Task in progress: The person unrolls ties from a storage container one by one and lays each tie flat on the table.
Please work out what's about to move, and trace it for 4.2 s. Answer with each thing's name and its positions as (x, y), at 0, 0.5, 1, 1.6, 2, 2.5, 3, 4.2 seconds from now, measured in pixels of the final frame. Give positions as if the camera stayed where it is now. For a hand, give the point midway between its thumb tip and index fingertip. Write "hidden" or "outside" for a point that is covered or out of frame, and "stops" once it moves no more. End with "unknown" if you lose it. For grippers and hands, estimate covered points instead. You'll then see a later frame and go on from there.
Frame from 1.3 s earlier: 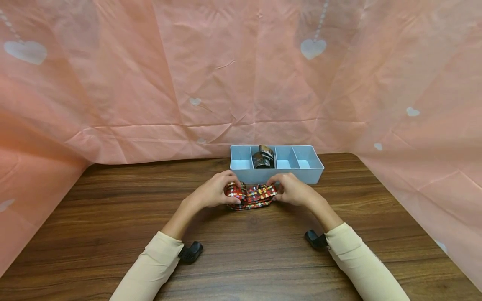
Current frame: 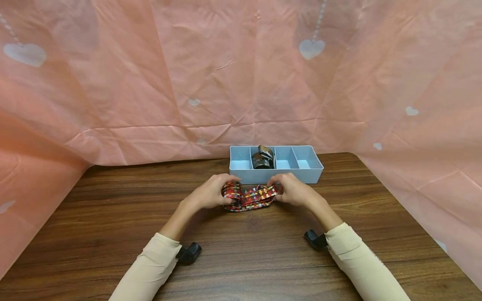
red multicolored patterned tie: (250, 198) (250, 198) (248, 199) (246, 198) (245, 198) (244, 198) stops
left hand: (241, 190) (238, 191) (236, 191) (232, 189) (230, 189) (225, 193) (227, 195) (222, 192)

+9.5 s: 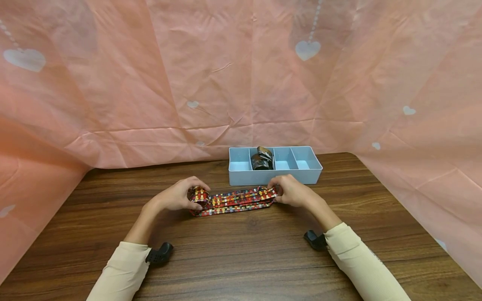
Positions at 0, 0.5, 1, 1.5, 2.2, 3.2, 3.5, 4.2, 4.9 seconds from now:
left hand: (210, 199) (214, 198) (209, 193) (200, 193) (195, 194) (194, 198) (195, 198) (198, 195) (209, 190)
right hand: (276, 194) (276, 194) (276, 194) (276, 194) (277, 194) (272, 197) (271, 195) (277, 192) (289, 186)

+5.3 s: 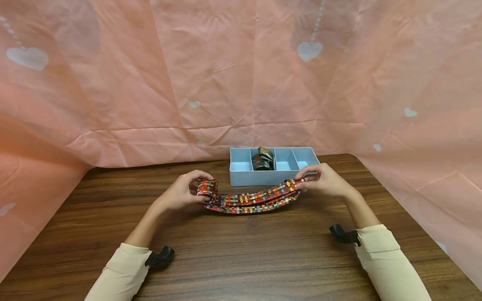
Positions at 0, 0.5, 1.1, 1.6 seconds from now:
red multicolored patterned tie: (249, 201) (261, 200) (274, 201) (276, 200)
left hand: (215, 189) (228, 189) (242, 191) (244, 192)
right hand: (301, 185) (314, 184) (326, 186) (326, 189)

